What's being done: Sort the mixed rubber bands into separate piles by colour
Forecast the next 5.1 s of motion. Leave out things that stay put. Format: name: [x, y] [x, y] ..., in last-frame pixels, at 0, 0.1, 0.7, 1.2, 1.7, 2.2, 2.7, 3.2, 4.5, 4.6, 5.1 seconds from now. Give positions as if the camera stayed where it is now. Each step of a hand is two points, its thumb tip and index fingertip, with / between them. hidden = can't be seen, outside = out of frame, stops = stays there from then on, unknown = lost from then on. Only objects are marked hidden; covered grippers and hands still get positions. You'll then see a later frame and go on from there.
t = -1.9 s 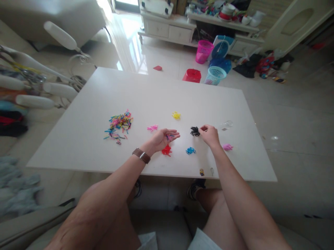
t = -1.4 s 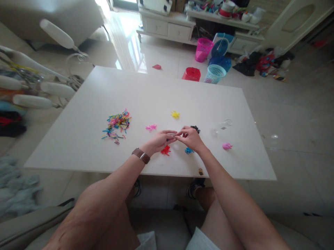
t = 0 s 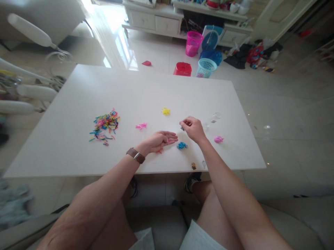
small bunch of mixed rubber bands: [166, 140] [162, 140] hidden hidden [153, 128] hidden hidden hidden hidden hidden hidden
left hand: [168, 143]/[176, 136] [164, 143]/[171, 136] [136, 129]/[138, 120] [136, 124]/[135, 114] [155, 122]/[160, 121] [185, 136]/[187, 138] [152, 124]/[153, 123] [115, 133]/[114, 131] [117, 131]/[118, 128] [117, 131]/[119, 128] [121, 127]/[121, 129]
right hand: [180, 122]/[181, 126] [179, 122]/[180, 127] [175, 124]/[176, 128] [176, 125]/[178, 129] [176, 124]/[177, 128] [180, 123]/[181, 128] [178, 124]/[179, 129] [174, 125]/[175, 129] stops

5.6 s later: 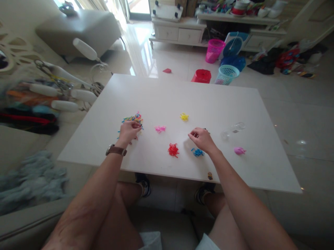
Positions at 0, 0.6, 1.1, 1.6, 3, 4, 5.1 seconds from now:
small bunch of mixed rubber bands: [140, 128] [139, 132] [164, 134] [169, 135] [173, 144] [170, 139] [191, 146]
left hand: [142, 129]/[142, 127] [140, 133]/[140, 135] [169, 134]/[167, 135] [173, 134]/[172, 134] [173, 147]/[174, 147] [175, 141]/[172, 136] [191, 148]/[192, 147]
right hand: [190, 135]/[190, 139] [190, 136]/[190, 139] [181, 137]/[181, 137] [180, 131]/[181, 131] [241, 208]/[234, 197] [190, 148]/[187, 147] [197, 129]/[195, 127]

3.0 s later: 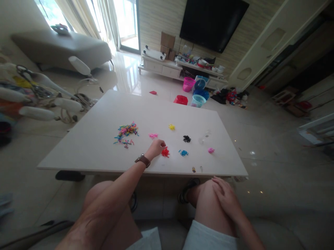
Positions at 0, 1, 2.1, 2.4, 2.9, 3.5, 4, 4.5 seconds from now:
small bunch of mixed rubber bands: [164, 147] [165, 139] [179, 148] hidden hidden hidden hidden hidden
small bunch of mixed rubber bands: hidden hidden hidden hidden [129, 142] [129, 142] [128, 139] [154, 131]
left hand: [165, 149]/[166, 149] [169, 139]/[166, 138] [178, 149]/[179, 149] [179, 147]/[181, 148] [161, 138]/[163, 137] [126, 143]/[127, 141] [126, 142]/[127, 140] [151, 134]/[151, 132]
right hand: [215, 185]/[211, 180] [180, 144]/[178, 144] [182, 134]/[181, 133] [184, 135]/[182, 134] [180, 136]/[178, 136] [178, 137]/[176, 136] [177, 138]/[175, 138] [172, 138]/[171, 138]

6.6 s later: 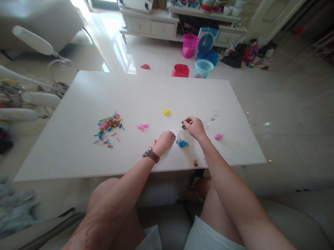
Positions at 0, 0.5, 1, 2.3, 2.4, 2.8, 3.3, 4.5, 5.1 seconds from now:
small bunch of mixed rubber bands: hidden hidden [104, 142] [104, 142] [105, 142] [106, 141] [107, 134] [117, 131] [151, 132]
left hand: [174, 139]/[177, 139] [178, 140]/[181, 138] [141, 126]/[140, 123] [105, 143]/[109, 138] [106, 145]/[109, 140] [109, 144]/[110, 143] [110, 136]/[110, 136] [126, 131]/[125, 131] [160, 132]/[160, 133]
right hand: [185, 123]/[183, 123] [185, 123]/[183, 124] [185, 123]/[183, 125] [181, 123]/[181, 126] [180, 124]/[180, 126] [180, 124]/[179, 126] [180, 125]/[179, 126] [177, 126]/[176, 128] [159, 131]/[159, 132]

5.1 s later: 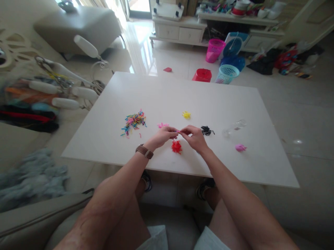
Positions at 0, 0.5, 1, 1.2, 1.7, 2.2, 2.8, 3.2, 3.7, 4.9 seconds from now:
small bunch of mixed rubber bands: [176, 133] [176, 133] [175, 134] [175, 134] [164, 130] [172, 131] [180, 137] [178, 136] [180, 125] [192, 131]
left hand: [180, 134]/[180, 135] [178, 132]/[179, 132] [181, 126]/[180, 130] [183, 129]/[181, 132] [167, 123]/[165, 124] [169, 123]/[176, 125] [181, 131]/[185, 134] [183, 130]/[184, 131] [183, 119]/[181, 120] [195, 129]/[198, 124]
right hand: [180, 133]/[180, 134] [184, 130]/[183, 132] [185, 130]/[184, 132] [185, 130]/[185, 132] [187, 132]/[186, 125] [186, 132]/[185, 130] [183, 135]/[181, 136] [186, 130]/[187, 130] [194, 129]/[195, 127] [195, 132]/[195, 132]

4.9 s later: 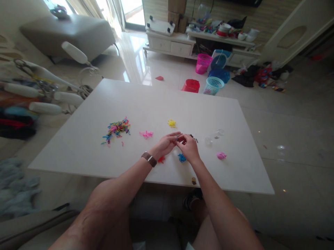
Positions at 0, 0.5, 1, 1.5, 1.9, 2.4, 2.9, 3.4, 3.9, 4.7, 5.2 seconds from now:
small bunch of mixed rubber bands: [175, 140] [167, 133] hidden hidden hidden hidden hidden hidden hidden hidden hidden
small bunch of mixed rubber bands: hidden hidden hidden hidden [106, 140] [107, 139] [108, 138] [109, 138] [107, 137] [108, 132] [147, 135]
left hand: [177, 138]/[180, 133] [170, 134]/[171, 130] [177, 146]/[176, 146] [181, 154]/[184, 154] [180, 154]/[185, 152] [114, 136]/[116, 133] [111, 144]/[109, 143] [109, 142]/[110, 141] [110, 137]/[108, 136] [117, 131]/[114, 131] [156, 134]/[155, 134]
right hand: [177, 141]/[177, 141] [180, 133]/[181, 135] [195, 137]/[197, 136] [195, 138]/[195, 139] [193, 139]/[193, 141] [183, 139]/[183, 140] [179, 137]/[179, 139] [178, 140]/[179, 141] [178, 140]/[178, 141] [174, 140]/[174, 142] [157, 139]/[160, 138]

